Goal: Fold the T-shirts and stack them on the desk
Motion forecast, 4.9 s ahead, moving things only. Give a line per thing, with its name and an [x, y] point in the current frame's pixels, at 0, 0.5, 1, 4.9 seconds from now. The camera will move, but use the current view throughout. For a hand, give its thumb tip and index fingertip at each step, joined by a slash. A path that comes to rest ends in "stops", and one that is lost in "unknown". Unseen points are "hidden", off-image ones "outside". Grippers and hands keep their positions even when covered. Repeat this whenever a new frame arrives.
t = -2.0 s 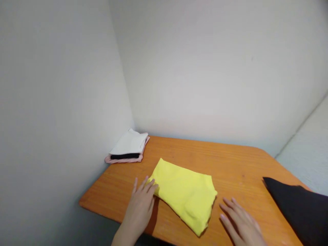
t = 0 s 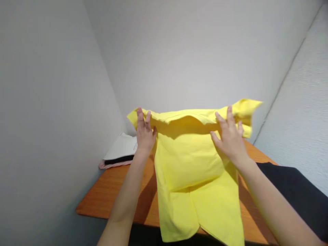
yellow T-shirt: [196, 167] [189, 174] [191, 179] [182, 181]
left hand: [156, 131]/[150, 120] [159, 192]/[154, 188] [149, 196]/[152, 198] [151, 191]/[150, 200]
right hand: [216, 136]/[221, 120] [232, 194]/[235, 196] [241, 202]/[245, 209] [165, 154]/[167, 146]

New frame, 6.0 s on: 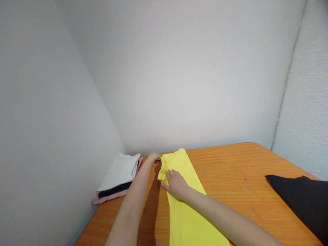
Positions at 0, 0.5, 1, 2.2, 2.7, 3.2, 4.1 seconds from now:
yellow T-shirt: [187, 208] [190, 192] [188, 201] [189, 214] [195, 234] outside [233, 231]
right hand: [162, 183]/[165, 173] [162, 222]/[164, 196] [172, 158]/[171, 159] [222, 230]/[215, 226] outside unknown

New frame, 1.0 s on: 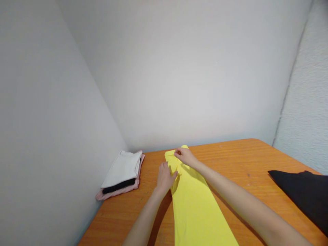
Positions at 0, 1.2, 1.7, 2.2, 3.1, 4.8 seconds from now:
yellow T-shirt: [192, 197] [194, 209] [200, 229] outside [241, 225] outside
left hand: [175, 173]/[171, 165] outside/[181, 237] outside outside [209, 178]/[199, 173] [150, 185]/[149, 180]
right hand: [175, 155]/[174, 156] [227, 224]/[220, 221] outside unknown

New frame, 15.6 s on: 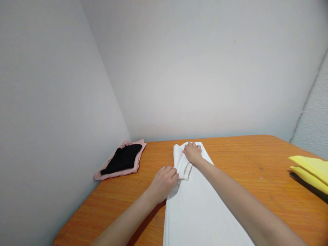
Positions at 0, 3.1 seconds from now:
left hand: [176, 179]/[176, 180] [263, 145]/[240, 135]
right hand: [184, 151]/[186, 151] outside

